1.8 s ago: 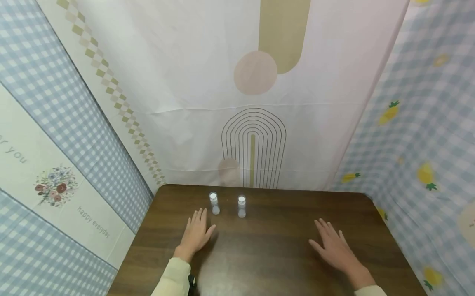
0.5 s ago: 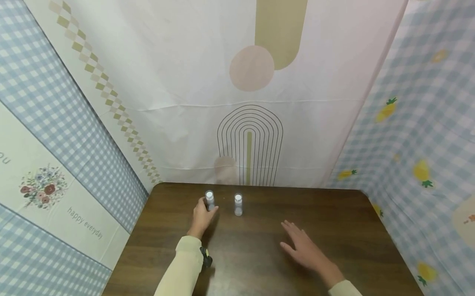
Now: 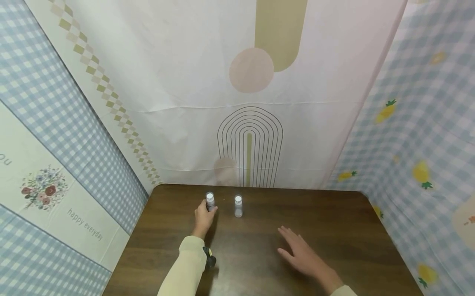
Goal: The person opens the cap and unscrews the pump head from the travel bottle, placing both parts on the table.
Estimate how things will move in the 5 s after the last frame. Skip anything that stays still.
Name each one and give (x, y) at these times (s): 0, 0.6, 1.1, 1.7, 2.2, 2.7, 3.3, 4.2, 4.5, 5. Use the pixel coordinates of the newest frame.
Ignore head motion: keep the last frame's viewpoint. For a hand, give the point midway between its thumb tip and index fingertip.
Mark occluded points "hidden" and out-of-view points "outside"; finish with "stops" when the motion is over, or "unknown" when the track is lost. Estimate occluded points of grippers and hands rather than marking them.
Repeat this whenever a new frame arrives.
clear travel bottle: (211, 206) (210, 208) (213, 210) (229, 216) (242, 220) (250, 224) (255, 227) (258, 231) (258, 231) (252, 229)
clear plastic cap: (210, 197) (210, 196) (215, 198) (233, 204) (252, 209) (266, 217) (272, 225) (278, 230) (279, 230) (282, 227)
white pump head: (210, 199) (210, 199) (215, 200) (232, 207) (250, 212) (262, 219) (267, 225) (271, 230) (271, 230) (264, 227)
left hand: (215, 204) (215, 207) (219, 207) (235, 214) (248, 220) (257, 225) (260, 228) (261, 231) (260, 232) (255, 230)

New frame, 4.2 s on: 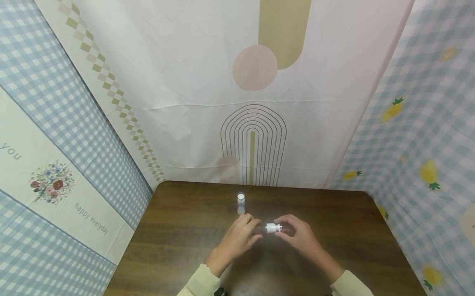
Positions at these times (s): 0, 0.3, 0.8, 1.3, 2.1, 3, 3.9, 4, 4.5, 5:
clear travel bottle: (260, 229) (260, 229) (254, 227) (250, 224) (249, 220) (249, 219) (250, 219) (250, 219) (252, 219) (258, 220)
clear plastic cap: (280, 228) (282, 228) (284, 225) (284, 220) (291, 221) (287, 225) (285, 224) (285, 224) (285, 228) hidden
white pump head: (273, 228) (273, 228) (266, 225) (262, 221) (260, 216) (260, 215) (261, 215) (261, 215) (264, 216) (270, 218)
left hand: (263, 229) (262, 230) (257, 228) (253, 225) (254, 220) (255, 219) (255, 220) (256, 220) (257, 220) (261, 220)
right hand: (277, 229) (277, 229) (282, 225) (286, 220) (287, 219) (285, 224) (283, 224) (284, 223) (286, 213) (274, 216)

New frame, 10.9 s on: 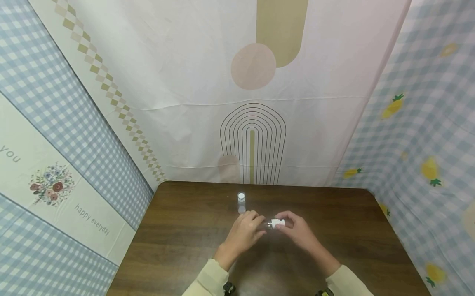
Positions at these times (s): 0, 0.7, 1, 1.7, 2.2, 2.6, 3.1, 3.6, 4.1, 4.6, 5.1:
white pump head: (278, 223) (277, 223) (278, 223) (277, 224) (279, 222) (285, 220) (299, 216) (308, 217) (310, 222) stops
right hand: (277, 222) (277, 222) (276, 223) (278, 222) (278, 222) (283, 220) (297, 215) (307, 214) (311, 220) stops

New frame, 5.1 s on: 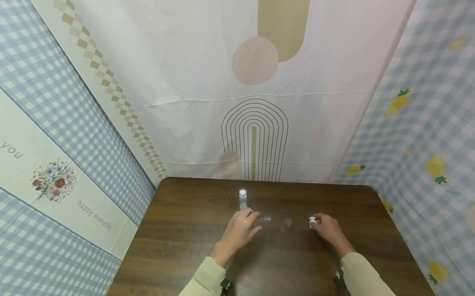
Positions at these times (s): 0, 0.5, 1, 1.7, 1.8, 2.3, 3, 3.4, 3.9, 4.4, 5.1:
left hand: (262, 221) (261, 221) (261, 219) (257, 216) (257, 216) (259, 216) (259, 217) (259, 216) (250, 215) (240, 206) (245, 199)
right hand: (314, 220) (315, 219) (315, 218) (316, 211) (316, 212) (316, 213) (314, 215) (315, 216) (314, 215) (306, 206) (291, 201)

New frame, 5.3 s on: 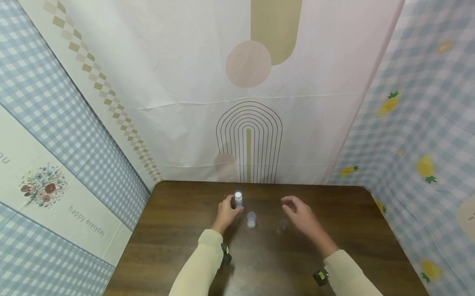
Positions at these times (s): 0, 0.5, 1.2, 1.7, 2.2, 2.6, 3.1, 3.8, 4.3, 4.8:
clear travel bottle with white pump: (238, 201) (237, 200) (237, 196) (246, 198) (259, 202) (264, 206) (266, 208) (264, 207) (260, 205) (257, 204)
clear plastic cap: (238, 195) (237, 194) (244, 189) (256, 193) (270, 201) (276, 204) (280, 206) (285, 205) (287, 205) (290, 213)
left hand: (241, 202) (241, 202) (241, 196) (247, 198) (257, 202) (261, 206) (263, 207) (261, 207) (258, 206) (256, 206)
right hand: (284, 203) (280, 201) (276, 196) (269, 194) (268, 199) (273, 204) (276, 206) (282, 203) (289, 204) (290, 210)

